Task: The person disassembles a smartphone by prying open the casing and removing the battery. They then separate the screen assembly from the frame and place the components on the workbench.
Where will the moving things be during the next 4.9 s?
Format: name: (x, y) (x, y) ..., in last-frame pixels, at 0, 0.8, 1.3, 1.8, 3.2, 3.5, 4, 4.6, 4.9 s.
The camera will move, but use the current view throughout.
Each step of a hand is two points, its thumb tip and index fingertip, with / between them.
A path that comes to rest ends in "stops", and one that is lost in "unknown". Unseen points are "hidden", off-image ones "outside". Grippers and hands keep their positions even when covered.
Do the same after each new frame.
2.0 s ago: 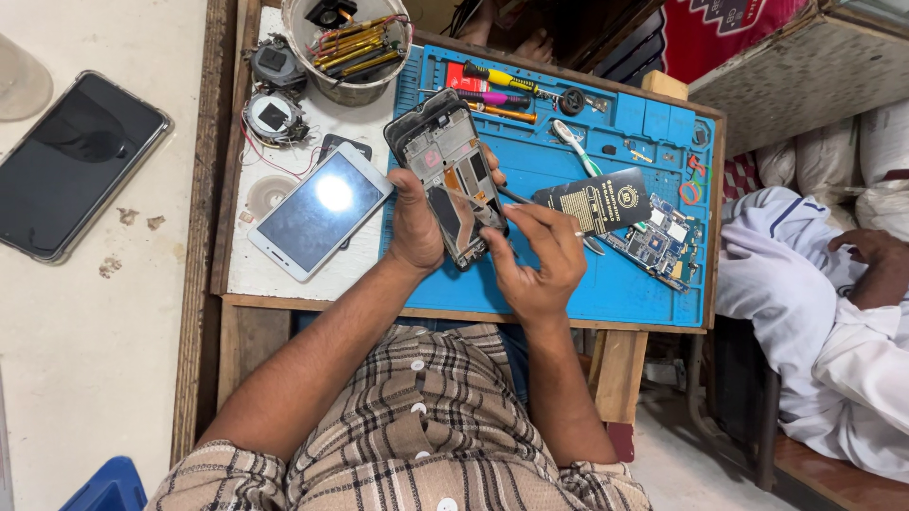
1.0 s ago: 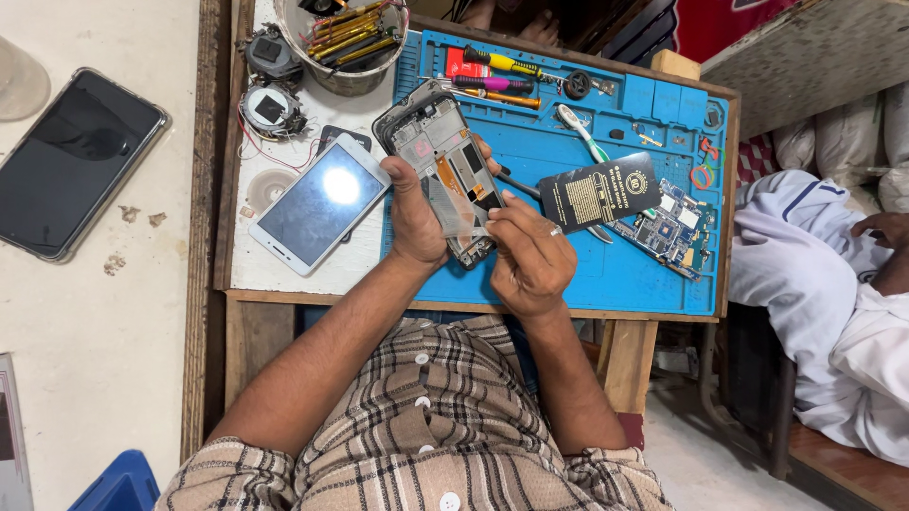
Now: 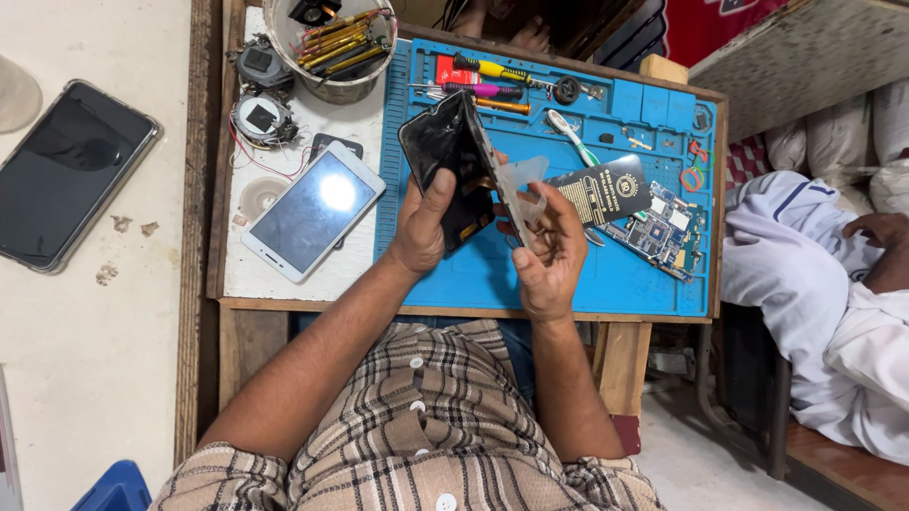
grey and black phone frame: (497, 173) (488, 182) (482, 199) (529, 200) (613, 203) (625, 198) (631, 181) (676, 168) (628, 200)
black phone screen assembly: (449, 173) (449, 161) (457, 138) (465, 179) (491, 220) (501, 250) (499, 269) (485, 275) (482, 225)
left hand: (448, 181)/(483, 149) (502, 194)/(505, 166) (497, 200)/(500, 134) (494, 192)/(499, 169) (512, 232)/(527, 212) (516, 229)/(539, 207) (520, 235)/(532, 196) (513, 238)/(526, 210) (502, 197)/(511, 159)
right hand: (519, 254)/(540, 185) (473, 246)/(531, 181) (467, 257)/(540, 197) (546, 272)/(536, 201) (689, 227)/(631, 213) (663, 205)/(656, 196) (680, 188)/(684, 172) (728, 176)/(716, 179) (687, 206)/(683, 190)

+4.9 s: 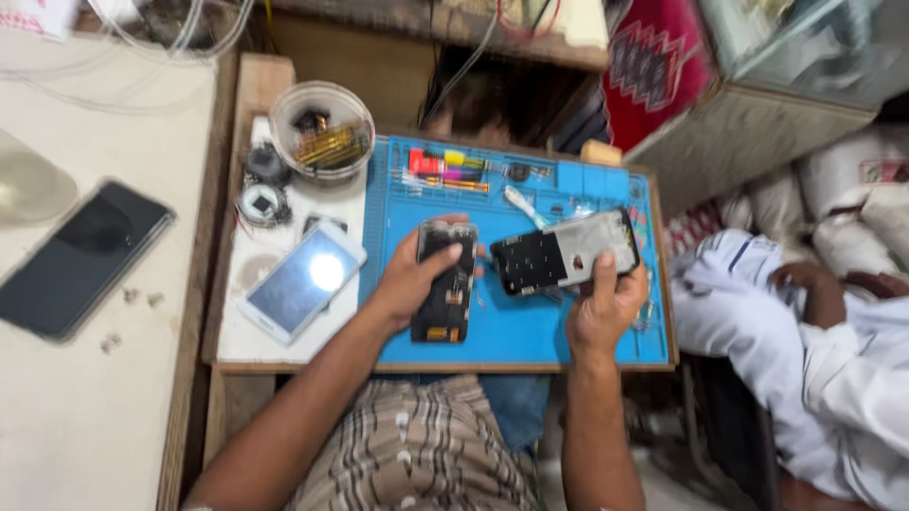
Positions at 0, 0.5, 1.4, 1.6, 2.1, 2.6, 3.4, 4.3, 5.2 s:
grey and black phone frame: (564, 253) (554, 260) (549, 266) (547, 267) (532, 262) (522, 255) stops
black phone screen assembly: (443, 281) (443, 290) (437, 288) (436, 290) (423, 271) (414, 273) (440, 307) (436, 305) (491, 323)
left hand: (458, 255)/(465, 224) (461, 251)/(468, 233) (448, 240)/(459, 230) (443, 239)/(455, 229) (348, 216)/(430, 199) (332, 216)/(428, 197) (396, 244)/(476, 230) (404, 239)/(479, 237) (467, 348)/(518, 292)
right hand: (613, 254)/(609, 241) (595, 258)/(590, 249) (590, 264)/(587, 247) (587, 264)/(586, 248) (552, 264)/(591, 238) (557, 267)/(593, 240) (471, 298)/(490, 270) (451, 339)/(460, 338) (505, 334)/(518, 328)

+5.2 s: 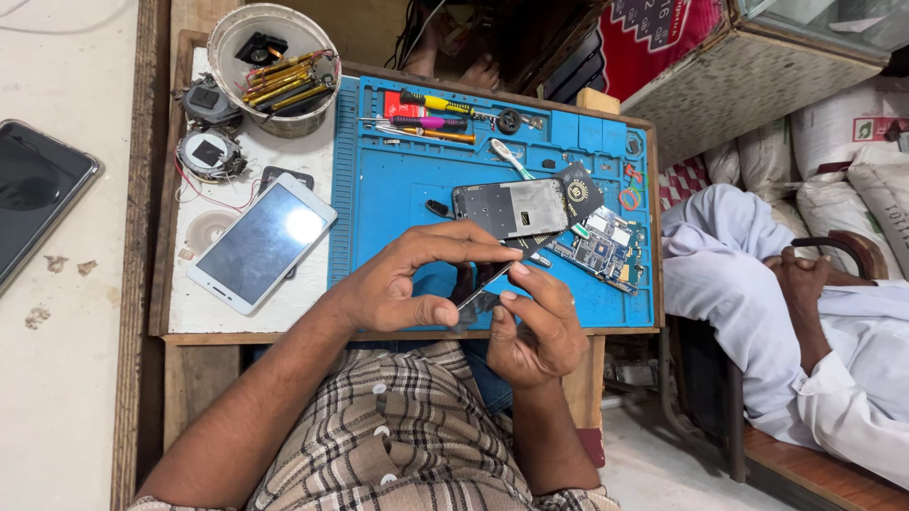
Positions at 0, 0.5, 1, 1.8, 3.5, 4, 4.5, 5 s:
black phone screen assembly: (479, 291) (456, 279) (455, 289) (453, 273) hidden hidden (449, 171) (443, 229)
left hand: (453, 326)/(511, 255) (445, 264)/(503, 237) (449, 225)/(506, 250) (465, 254)/(492, 229) (471, 128)/(471, 82) (472, 110)/(472, 81) (478, 134)/(475, 111) (448, 176)/(438, 161)
right hand: (494, 300)/(508, 294) (506, 284)/(516, 277) (516, 240)/(527, 228) (514, 241)/(530, 218) unknown

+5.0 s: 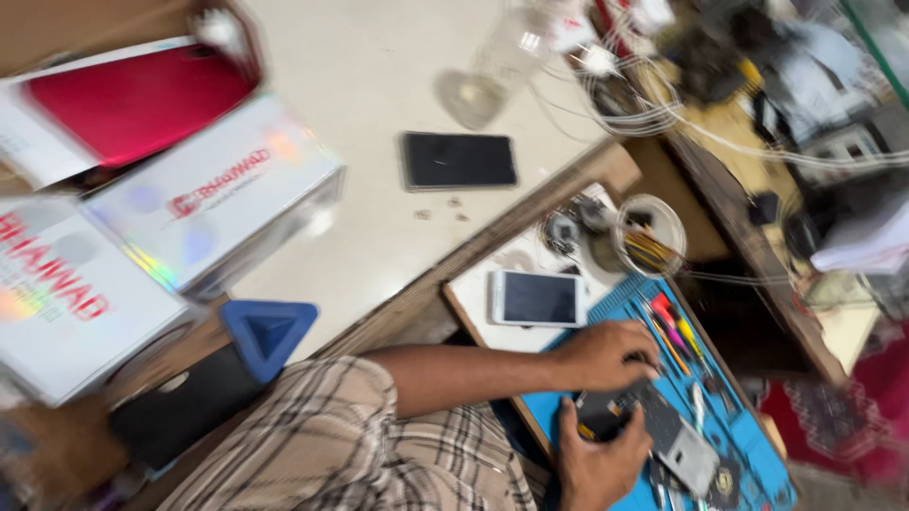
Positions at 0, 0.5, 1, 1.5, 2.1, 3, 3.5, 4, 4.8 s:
black phone screen assembly: (608, 407) (589, 397) (588, 398) (582, 391) (573, 397) (568, 391) (563, 392) (559, 399) (556, 400)
left hand: (653, 380)/(650, 365) (624, 365)/(621, 356) (619, 369)/(616, 359) (609, 363)/(609, 350) (604, 370)/(604, 357) (601, 363)/(600, 353) (600, 366)/(595, 357) (599, 376)/(594, 368) (594, 380)/(590, 370)
right hand: (567, 407)/(638, 410) (542, 405)/(617, 400) (539, 406)/(610, 405) (540, 406)/(610, 404) (533, 412)/(599, 407) (520, 410)/(592, 402) (573, 440)/(613, 436) (637, 490)/(688, 479) (657, 426)/(678, 420)

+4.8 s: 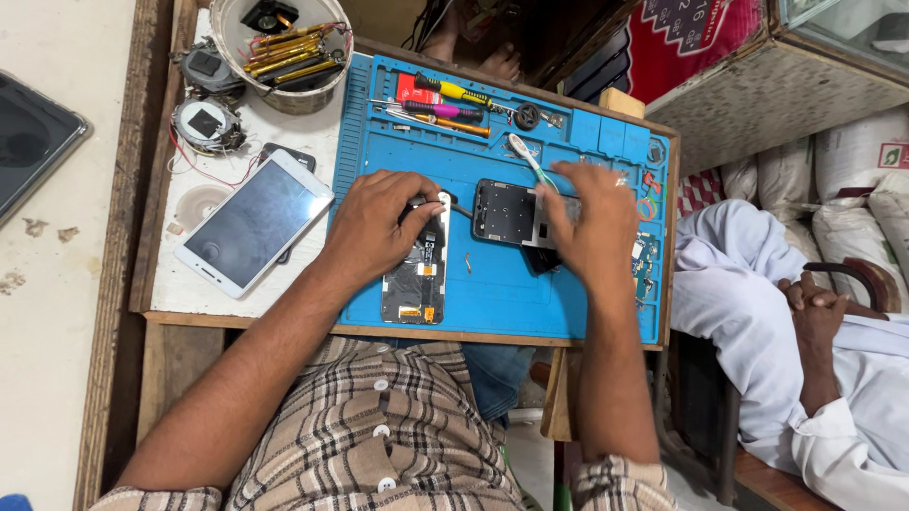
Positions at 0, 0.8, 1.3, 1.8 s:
right hand: (529, 197)/(547, 172) (548, 164)/(540, 154) (534, 168)/(534, 156) (537, 171)/(540, 158)

